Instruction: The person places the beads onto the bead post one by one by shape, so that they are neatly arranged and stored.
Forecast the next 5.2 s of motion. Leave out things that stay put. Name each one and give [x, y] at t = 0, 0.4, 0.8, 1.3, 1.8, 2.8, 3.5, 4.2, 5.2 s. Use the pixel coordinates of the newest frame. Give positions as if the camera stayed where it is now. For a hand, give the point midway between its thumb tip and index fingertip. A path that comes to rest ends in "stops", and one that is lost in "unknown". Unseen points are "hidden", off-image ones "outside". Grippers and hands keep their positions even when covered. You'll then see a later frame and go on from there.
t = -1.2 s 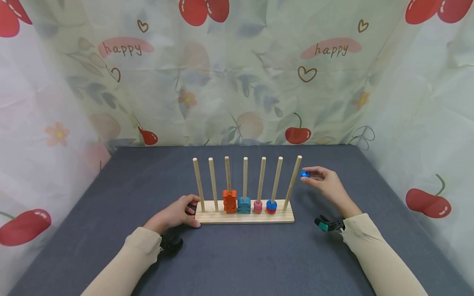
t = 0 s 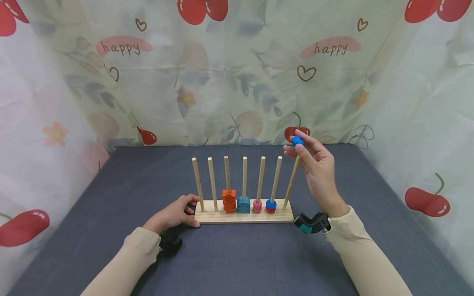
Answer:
blue wooden bead: [298, 141] [290, 145] [283, 149] [281, 153] [280, 159] [275, 186] [273, 200] stops
right hand: [294, 139] [287, 142] [279, 148] [276, 152] [275, 158] [272, 185] [269, 198] stops

